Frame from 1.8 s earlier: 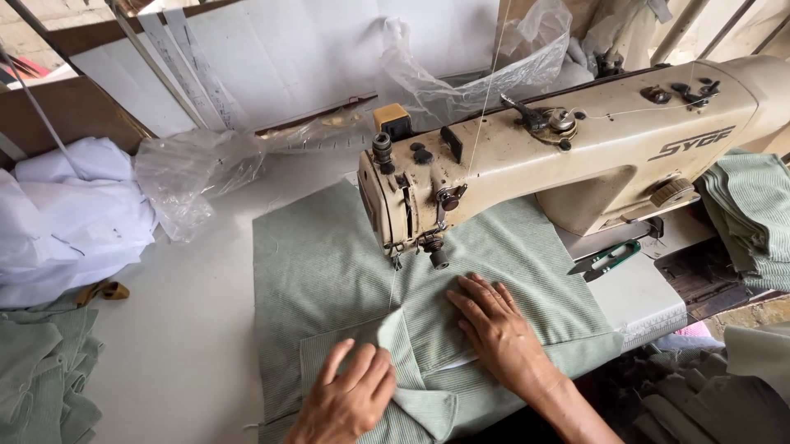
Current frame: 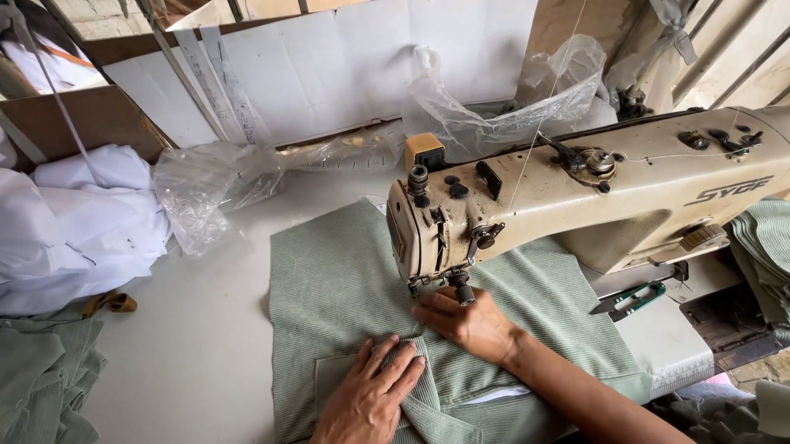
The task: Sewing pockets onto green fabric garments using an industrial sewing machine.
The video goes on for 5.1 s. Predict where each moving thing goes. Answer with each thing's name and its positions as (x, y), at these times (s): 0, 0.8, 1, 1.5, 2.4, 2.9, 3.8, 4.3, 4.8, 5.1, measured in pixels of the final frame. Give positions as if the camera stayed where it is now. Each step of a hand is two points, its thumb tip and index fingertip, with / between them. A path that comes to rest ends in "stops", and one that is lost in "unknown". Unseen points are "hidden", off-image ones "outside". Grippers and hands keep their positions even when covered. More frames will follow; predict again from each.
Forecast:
green ribbed garment panel with flap pocket: (413, 345) (427, 339) (428, 334) (430, 334) (434, 343) (433, 351) (429, 339) stops
left hand: (402, 397)/(421, 363) (399, 349)/(419, 319) (399, 338)/(417, 310) (397, 338)/(417, 311) (402, 345)/(422, 324) (397, 379)/(412, 358) (395, 330)/(412, 323) (425, 363)/(423, 343) (407, 344)/(422, 331) (403, 329)/(414, 315)
right hand: (429, 315)/(412, 302) (435, 331)/(425, 299) (434, 320)/(424, 289) (448, 313)/(436, 292) (458, 317)/(459, 325) (450, 377)/(432, 345) (443, 335)/(422, 313) (449, 364)/(432, 337) (448, 346)/(427, 325) (444, 327)/(424, 307)

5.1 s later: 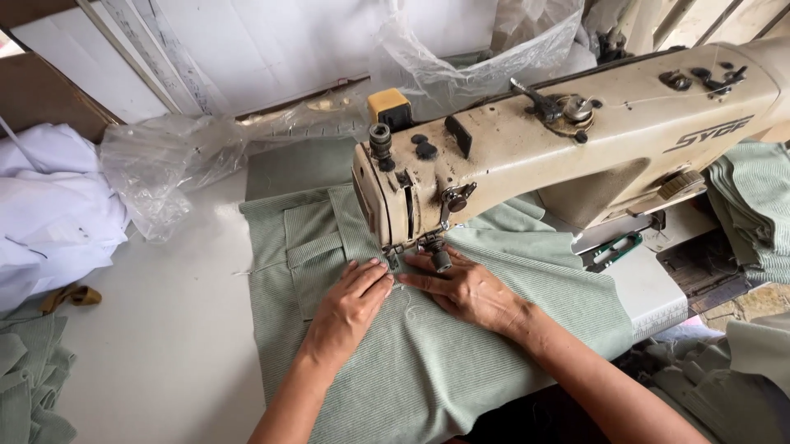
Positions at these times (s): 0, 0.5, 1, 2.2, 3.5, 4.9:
green ribbed garment panel with flap pocket: (405, 298) (401, 293) (402, 294) (323, 309) (285, 341) (271, 364)
green-handled thread snips: (612, 252) (612, 252) (612, 252) (612, 252) (390, 331) (397, 327)
left hand: (383, 295)/(392, 280) (381, 275)/(382, 262) (393, 285)/(382, 260) (344, 344)/(305, 354) (384, 314)/(370, 315) (224, 313)/(218, 289)
right hand: (423, 291)/(400, 271) (427, 264)/(407, 255) (436, 249)/(450, 262) (511, 233)/(496, 217) (384, 334)/(395, 314) (394, 329)/(400, 318)

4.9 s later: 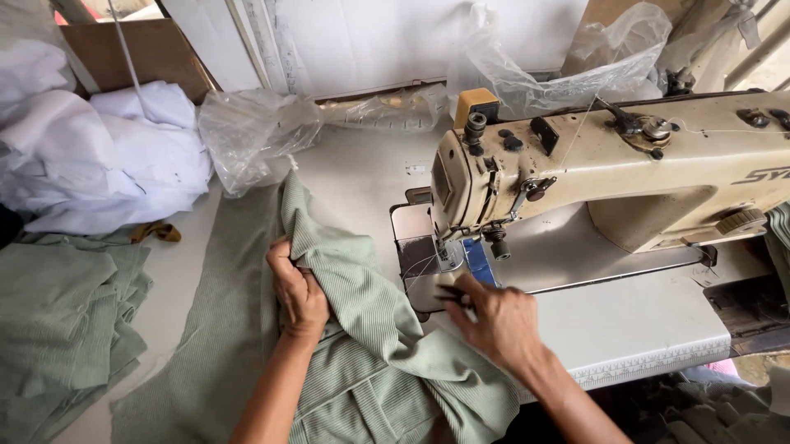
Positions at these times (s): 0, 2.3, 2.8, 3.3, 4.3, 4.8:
green-handled thread snips: (462, 297) (578, 285) stops
folded bundle of green fabric panels: (779, 395) (779, 395) (779, 395) outside outside outside

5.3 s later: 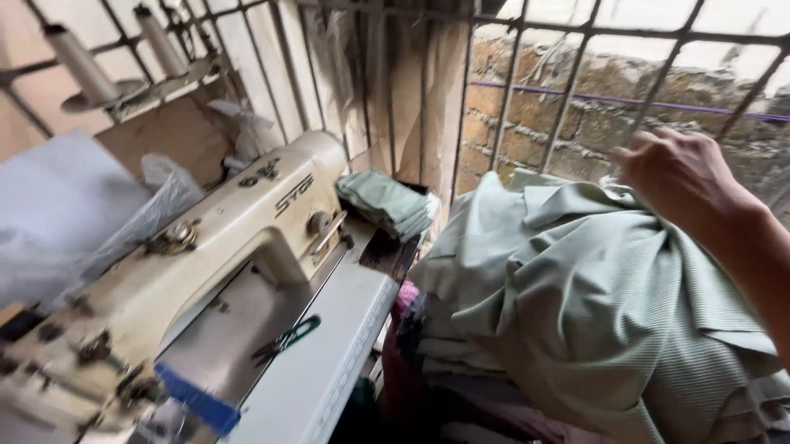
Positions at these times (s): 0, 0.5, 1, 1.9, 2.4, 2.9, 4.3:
green garment panel with white pocket lining: (367, 433) outside outside outside outside outside outside
folded bundle of green fabric panels: (592, 302) (463, 292) stops
right hand: (627, 181)/(624, 174) outside outside outside outside outside (241, 432)/(244, 421)

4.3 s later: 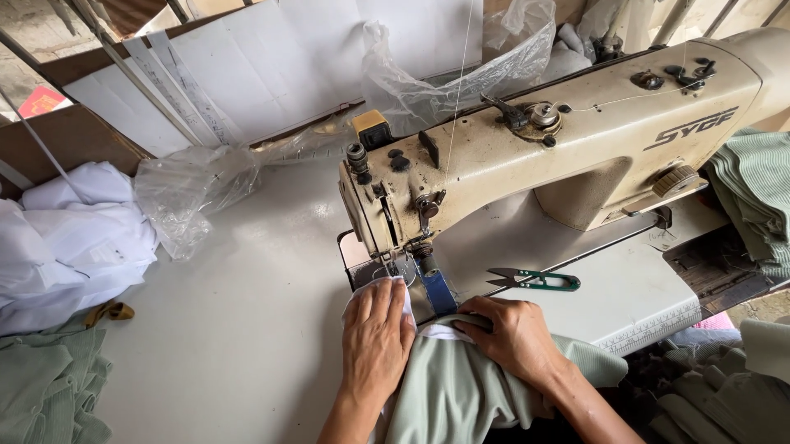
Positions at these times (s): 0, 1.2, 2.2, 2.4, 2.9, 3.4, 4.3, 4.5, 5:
green garment panel with white pocket lining: (469, 382) (473, 370) (472, 372) (472, 374) (468, 378) (459, 373) (450, 362) (446, 360) (442, 358)
left hand: (407, 317)/(400, 282) (413, 308)/(403, 276) (413, 309)/(403, 277) (409, 309)/(403, 280) (409, 350)/(401, 318) (431, 369)/(391, 329) (405, 319)/(394, 289) (402, 315)/(392, 287) (398, 312)/(393, 286)
right hand: (457, 324)/(461, 315) (432, 264)/(447, 265) (423, 257)/(448, 270) (417, 282)/(438, 275) (431, 331)/(418, 310) (421, 308)/(412, 290) (424, 289)/(404, 272) (421, 286)/(400, 267) (420, 281)/(398, 265)

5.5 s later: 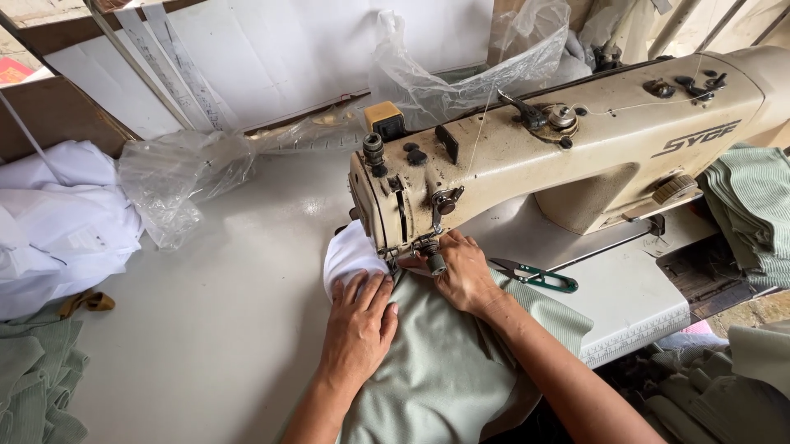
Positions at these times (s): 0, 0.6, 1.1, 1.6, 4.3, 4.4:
green-handled thread snips: (535, 275) (535, 275) (535, 275) (523, 273) (568, 282) (568, 282)
green garment panel with white pocket lining: (438, 353) (434, 356) (431, 388) (431, 400) (489, 422) (353, 433)
left hand: (394, 305)/(391, 280) (377, 287)/(372, 267) (358, 341)/(328, 300) (340, 357)/(326, 337) unknown
right hand: (435, 269)/(445, 274) (418, 286)/(426, 270) (396, 359)/(384, 327) (518, 275)/(518, 265) (645, 334)/(635, 318) (580, 288)/(562, 271)

